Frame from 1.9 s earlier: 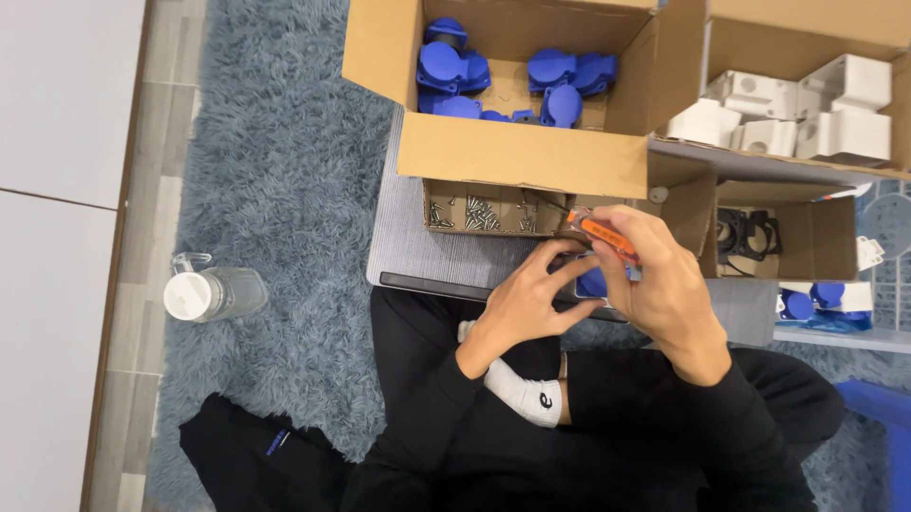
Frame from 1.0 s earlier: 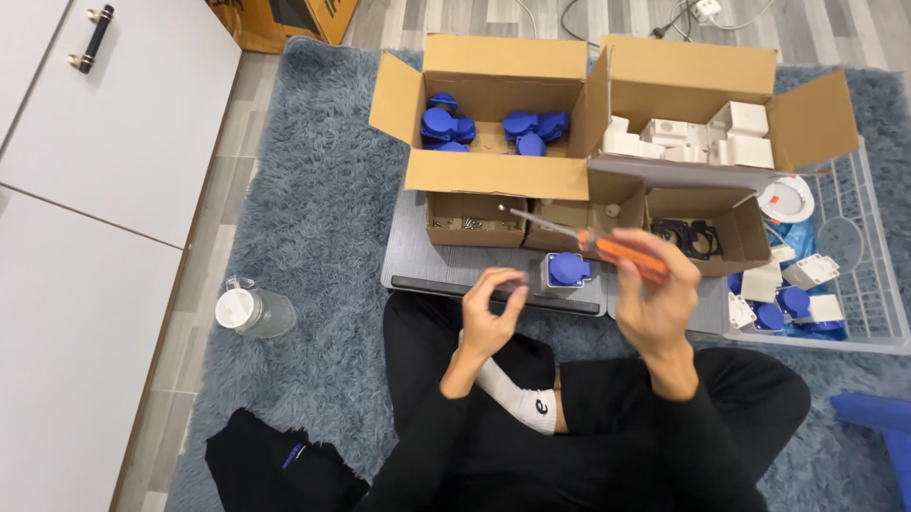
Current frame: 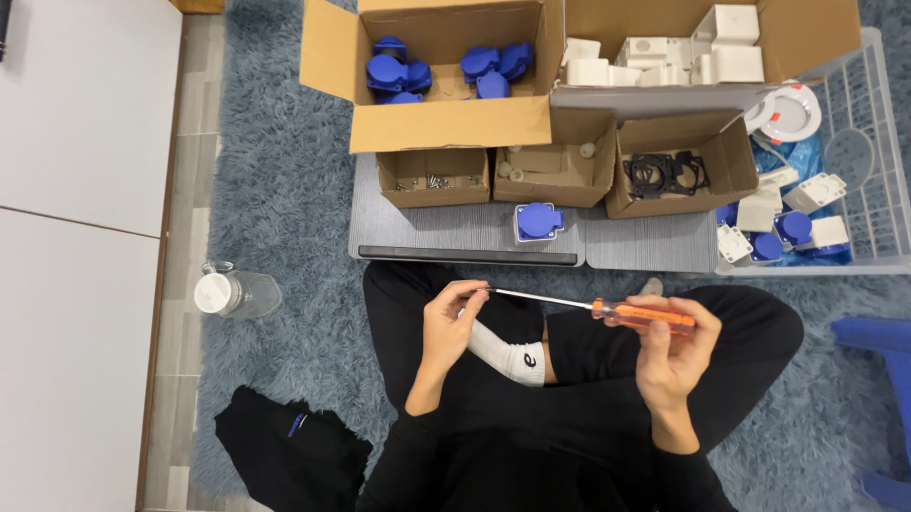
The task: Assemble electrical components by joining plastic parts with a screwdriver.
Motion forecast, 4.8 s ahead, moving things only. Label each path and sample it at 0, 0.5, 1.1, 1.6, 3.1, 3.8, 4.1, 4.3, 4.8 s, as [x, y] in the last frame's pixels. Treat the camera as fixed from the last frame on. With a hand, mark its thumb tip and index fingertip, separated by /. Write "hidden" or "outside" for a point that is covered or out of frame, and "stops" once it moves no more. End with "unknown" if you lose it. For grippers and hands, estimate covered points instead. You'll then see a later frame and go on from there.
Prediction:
orange-handled screwdriver: [601, 309] [612, 310] [631, 305] [661, 303] [631, 248] [619, 244] stops
white socket box with blue lid: [537, 223] [537, 223] [537, 223] [537, 217] [539, 252] stops
small metal screw: [488, 289] [496, 295] [508, 294] [532, 313] [565, 264] hidden hidden hidden hidden
left hand: [484, 292]/[487, 281] [488, 296]/[495, 286] [510, 293]/[514, 287] [532, 242]/[536, 195] [567, 272]/[532, 232] stops
right hand: [662, 320]/[676, 299] [676, 319]/[684, 299] [680, 309]/[700, 300] [719, 297]/[745, 278] [658, 250]/[703, 208] [581, 232]/[636, 194] [631, 256]/[631, 190] [616, 261]/[631, 197] [586, 262]/[625, 198]

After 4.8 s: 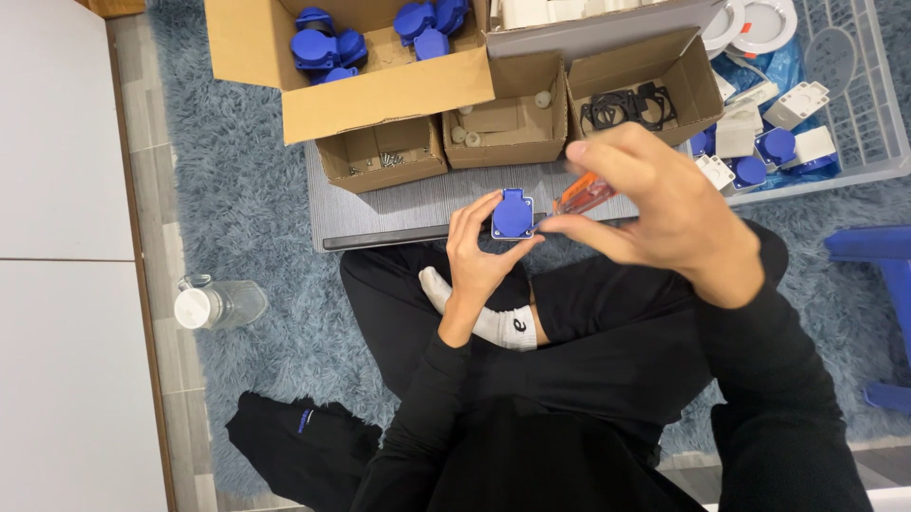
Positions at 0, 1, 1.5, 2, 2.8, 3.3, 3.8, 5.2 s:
orange-handled screwdriver: [571, 201] [574, 202] [575, 201] [568, 210] [568, 197] [566, 195] [559, 209] [550, 210]
right hand: [548, 227]/[573, 152] [592, 210]/[576, 153] [547, 206]/[575, 158] [597, 212]/[574, 173] [587, 204]/[553, 143] [539, 203]/[564, 162] [585, 216]/[542, 171] [554, 222]/[535, 177]

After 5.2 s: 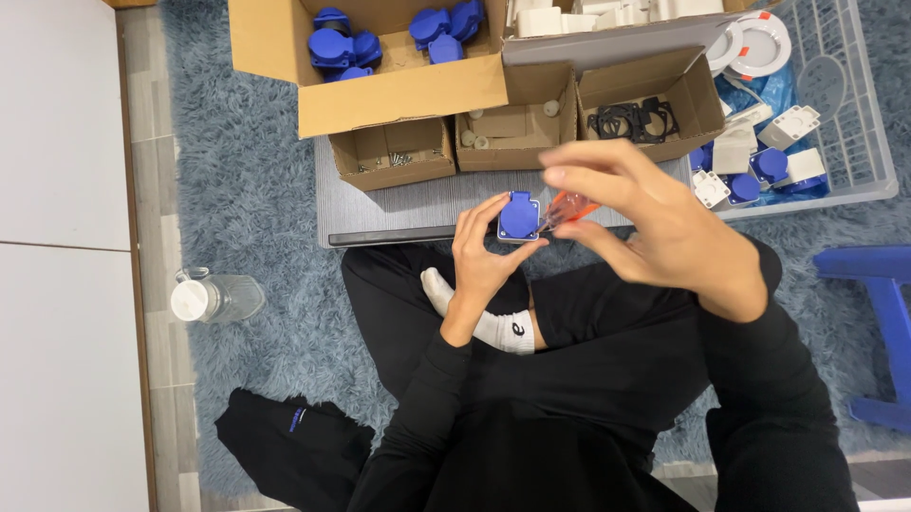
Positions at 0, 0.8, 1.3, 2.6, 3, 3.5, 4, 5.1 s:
orange-handled screwdriver: [562, 212] [582, 196] [669, 203] [566, 211] stops
white socket box with blue lid: [520, 218] [519, 218] [518, 220] [494, 293] [513, 301] [511, 307] [520, 314] [513, 305]
left hand: [547, 239]/[507, 198] [546, 240]/[507, 200] [545, 241]/[507, 201] [505, 319]/[479, 269] [513, 319]/[509, 280] [518, 329]/[503, 278] [526, 345]/[508, 282] [515, 327]/[500, 276]
right hand: [565, 225]/[550, 178] [550, 193]/[591, 152] [718, 191]/[788, 158] [583, 245]/[596, 229] [538, 303]/[530, 272] [515, 337]/[527, 275] [533, 315]/[527, 288] [520, 334]/[523, 286]

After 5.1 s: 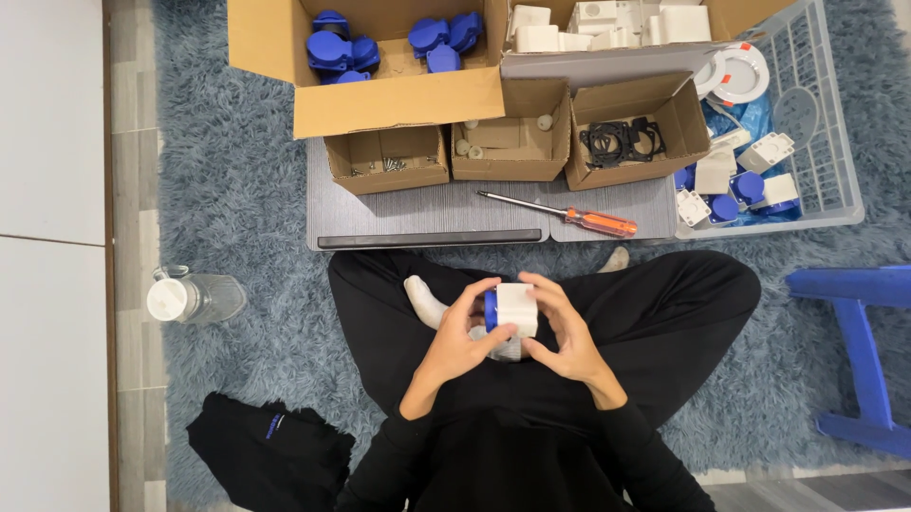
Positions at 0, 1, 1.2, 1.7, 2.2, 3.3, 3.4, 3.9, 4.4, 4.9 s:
white socket box with blue lid: [511, 309] [512, 313] [508, 309] [514, 313] [511, 313] [513, 320] [515, 322] [517, 322] [515, 326] [581, 316]
left hand: [513, 330]/[498, 280] [513, 340]/[505, 291] [522, 347]/[499, 276] [518, 340]/[508, 292] [510, 332]/[495, 283] [514, 345]/[516, 313] [518, 353]/[507, 297] [516, 352]/[516, 307] [508, 338]/[504, 298] [536, 370]/[528, 345]
right hand: [517, 337]/[523, 290] [537, 307]/[519, 282] [520, 329]/[522, 283] [537, 306]/[524, 273] [520, 336]/[524, 291] [524, 317]/[514, 292] [517, 331]/[517, 292] [534, 324]/[519, 293] [522, 350]/[519, 308] [583, 333]/[587, 292]

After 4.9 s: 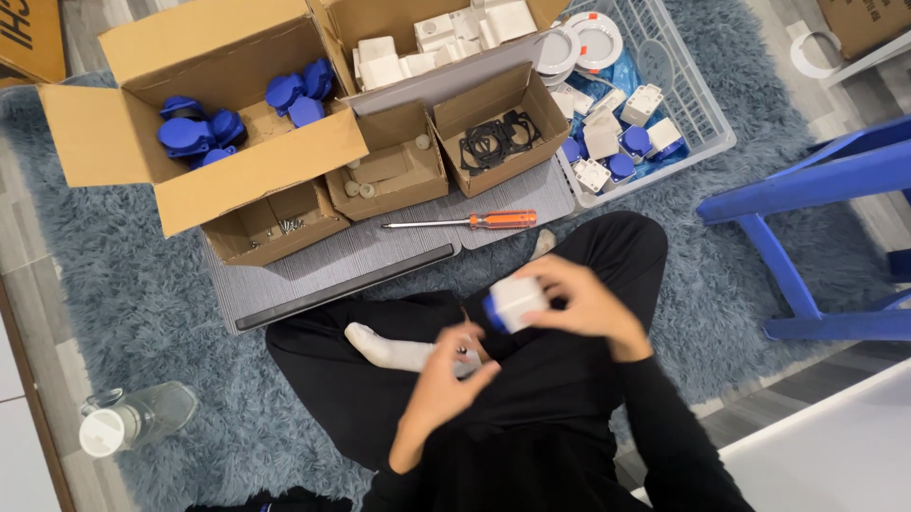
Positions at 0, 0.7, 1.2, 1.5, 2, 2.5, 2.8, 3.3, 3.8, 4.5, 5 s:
white socket box with blue lid: [515, 303] [608, 93] [599, 111] [596, 116] [586, 111] [586, 119] [586, 119] [586, 119] hidden hidden hidden
blue socket cover with black core: [184, 137] [184, 137] [184, 137] [184, 137] [197, 111] [194, 76] [334, 226] [376, 255] [388, 246] [403, 238] [403, 238]
black rubber gasket: hidden hidden hidden hidden hidden hidden hidden hidden [502, 151] [457, 241] [423, 258]
left hand: [494, 367]/[480, 346] [576, 476]/[591, 478] [543, 456]/[566, 444] [398, 254]/[400, 228] [187, 104]/[193, 96] [216, 100]/[169, 20] [353, 241]/[324, 204] [402, 259]/[365, 260] [412, 263]/[385, 261] [420, 266]/[389, 263] [405, 267]/[412, 266]
right hand: [523, 318]/[515, 278] [598, 98]/[620, 70] [582, 121]/[602, 93] [578, 119]/[599, 97] [572, 113]/[589, 95] [598, 89]/[611, 73] [545, 99]/[547, 85] [495, 160]/[508, 141] [511, 155]/[520, 148] [476, 238]/[478, 224] [438, 246]/[435, 223]

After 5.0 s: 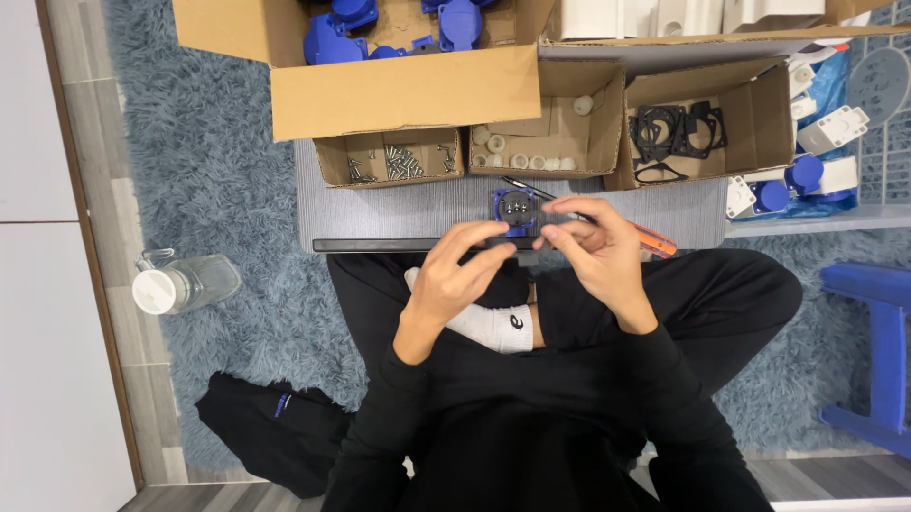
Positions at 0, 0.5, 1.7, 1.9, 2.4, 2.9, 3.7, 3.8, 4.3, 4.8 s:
black rubber gasket: [527, 239] [519, 222] [516, 219] [516, 218] [516, 216] [518, 219] [517, 222] stops
left hand: [505, 244]/[515, 247] [500, 220]/[508, 220] [506, 224]/[508, 221] [506, 224]/[507, 221] [506, 225]/[502, 213] [504, 225]/[507, 221] [500, 225]/[500, 230] [507, 237]/[499, 232] [511, 239]/[495, 208] [511, 239]/[493, 206]
right hand: [546, 229]/[553, 204] [535, 220]/[532, 216] [531, 215]/[530, 213] [531, 213]/[530, 211] [536, 211]/[530, 210] [534, 217]/[530, 218] [547, 224]/[531, 226] [547, 224]/[533, 226] [540, 227]/[531, 226] [539, 226]/[530, 225]

